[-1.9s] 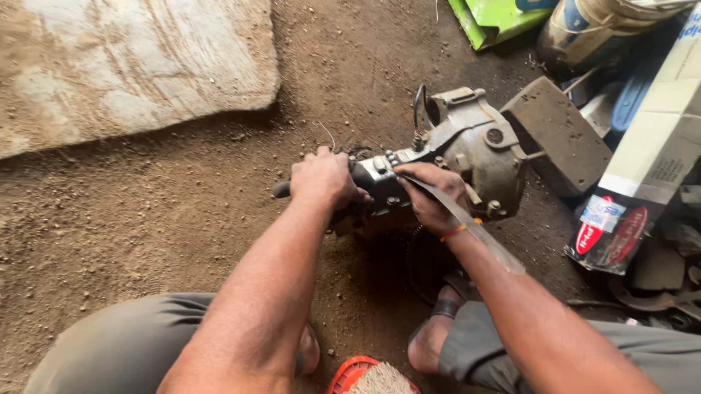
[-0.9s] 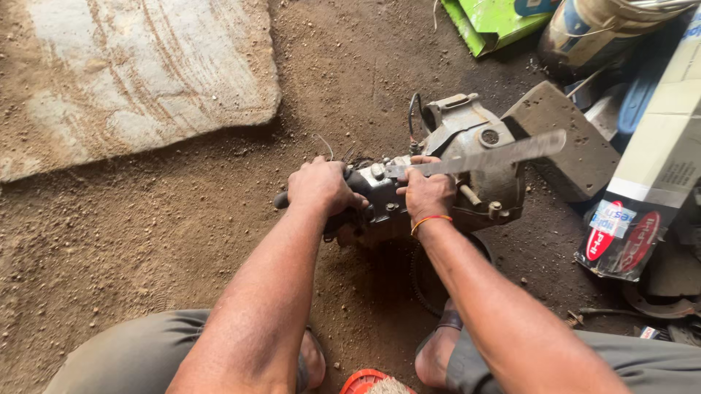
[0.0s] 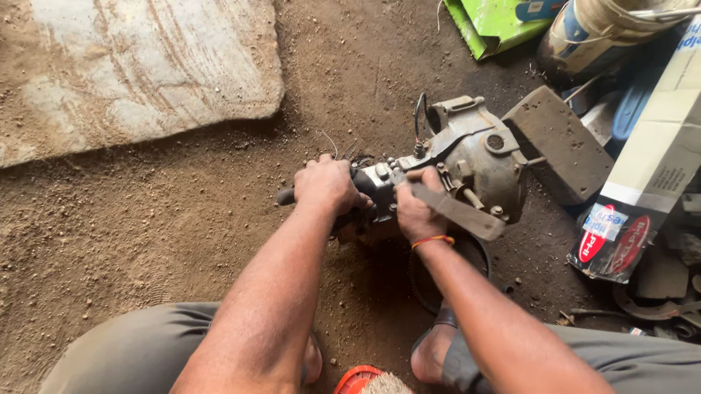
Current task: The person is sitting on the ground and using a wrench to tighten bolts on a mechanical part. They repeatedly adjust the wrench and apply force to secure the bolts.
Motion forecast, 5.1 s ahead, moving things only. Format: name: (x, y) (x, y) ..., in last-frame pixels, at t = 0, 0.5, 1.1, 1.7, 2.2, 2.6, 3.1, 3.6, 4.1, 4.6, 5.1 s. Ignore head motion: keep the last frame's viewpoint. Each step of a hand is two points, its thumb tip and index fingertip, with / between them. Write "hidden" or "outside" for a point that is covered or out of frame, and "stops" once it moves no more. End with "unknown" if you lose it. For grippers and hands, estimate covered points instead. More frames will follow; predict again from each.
long flat metal blade: (447, 205) (454, 221) (452, 219) (424, 263) (439, 256) (422, 262) (421, 256) (449, 247) (429, 256) (414, 262) (418, 250)
right hand: (404, 180)/(409, 177) (403, 184)/(408, 181) (401, 184)/(407, 181) (389, 206)/(385, 194) (398, 199)/(397, 189) (389, 203)/(388, 193) (388, 201)/(383, 190) (410, 198)/(405, 186) (403, 202)/(399, 187) (390, 209)/(384, 189) (393, 212)/(380, 185)

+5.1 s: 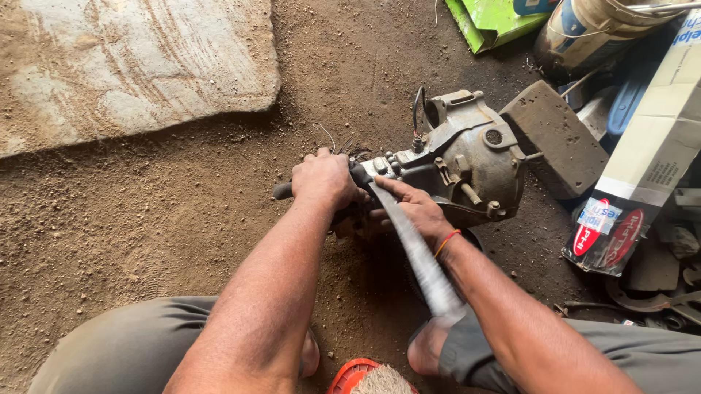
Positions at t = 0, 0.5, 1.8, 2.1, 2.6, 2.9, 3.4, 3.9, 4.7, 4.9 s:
long flat metal blade: (414, 247) (390, 254) (398, 187) (385, 184) (389, 180) (386, 186) (387, 176) (381, 186) (385, 188) (385, 182)
right hand: (389, 209)/(377, 182) (395, 203)/(404, 185) (397, 191)/(400, 179) (388, 190)/(388, 180) (386, 188)/(395, 176) (388, 194)/(391, 183) (382, 183)/(390, 170) (381, 190)/(384, 182) stops

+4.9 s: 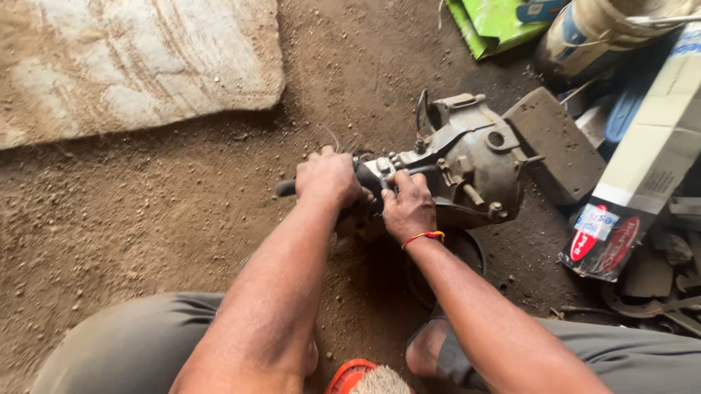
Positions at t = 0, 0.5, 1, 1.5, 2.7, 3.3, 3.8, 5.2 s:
right hand: (383, 191)/(390, 181) (397, 195)/(400, 185) (393, 188)/(397, 177) (402, 187)/(405, 177) (396, 180)/(400, 172) (397, 190)/(400, 181) (395, 186)/(403, 176) (390, 188)/(393, 178)

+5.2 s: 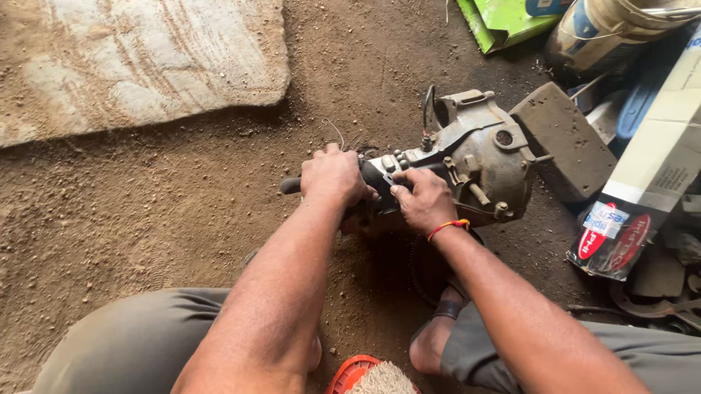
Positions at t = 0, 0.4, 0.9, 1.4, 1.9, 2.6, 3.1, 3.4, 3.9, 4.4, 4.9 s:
long flat metal blade: (391, 181) (391, 180) (389, 182) (392, 177) (387, 179) (393, 178) (406, 161) (488, 212) (456, 163) (574, 136) (660, 147)
metal gearbox housing: (458, 160) (457, 158) (458, 158) (458, 159) (459, 158) (463, 152) (473, 155) (467, 155) (437, 175) (444, 193) (441, 202)
left hand: (376, 202)/(350, 168) (376, 200)/(350, 168) (377, 202)/(349, 170) (376, 202)/(350, 171) (375, 201)/(349, 168) (375, 200)/(349, 168) (374, 203)/(349, 170) (374, 202)/(347, 171) (374, 200)/(349, 187) (348, 204)/(343, 184) (380, 156)/(366, 146)
right hand: (394, 188)/(397, 177) (395, 188)/(396, 176) (393, 187)/(395, 177) (397, 181)/(401, 171) (391, 186)/(393, 178) (399, 185)/(404, 178) (411, 169)/(415, 157) (404, 168)/(407, 160) (451, 173)/(456, 154) (569, 148)/(578, 123) (646, 155)/(662, 129)

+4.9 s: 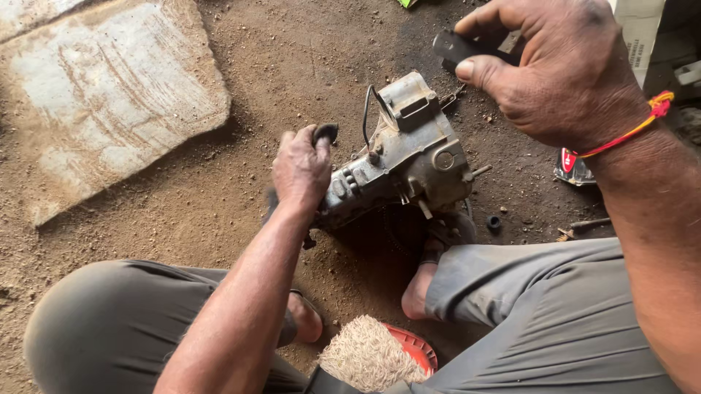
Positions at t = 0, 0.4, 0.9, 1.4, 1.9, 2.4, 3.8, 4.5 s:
long flat metal blade: (471, 50) (493, 50) (479, 68) (552, 167) hidden hidden (557, 190) (384, 184)
metal gearbox housing: (401, 162) (401, 156) (403, 154) (397, 143) (402, 147) (408, 172) (393, 137) (404, 155)
left hand: (324, 139)/(317, 134) (355, 191)/(337, 175) (341, 194)/(346, 186) (348, 200)/(357, 184) (351, 194)/(347, 183) (355, 221)/(349, 214) (330, 194)/(338, 180) (290, 172)/(284, 183)
right hand: (462, 63)/(464, 34) (488, 67)/(492, 32) (471, 86)/(468, 54) (405, 235)/(379, 211) (319, 313)/(287, 287) unknown

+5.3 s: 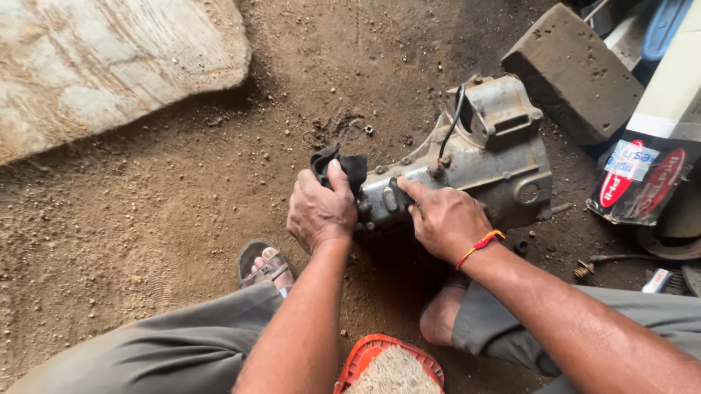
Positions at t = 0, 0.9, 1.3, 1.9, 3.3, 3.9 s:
left hand: (334, 161)/(316, 180) (335, 156)/(317, 174) (334, 154)/(319, 169) (320, 157)/(315, 174) stops
right hand: (415, 207)/(403, 182) (412, 217)/(403, 188) (415, 216)/(408, 188) (415, 209)/(407, 182) (412, 226)/(406, 189) (409, 218)/(405, 184)

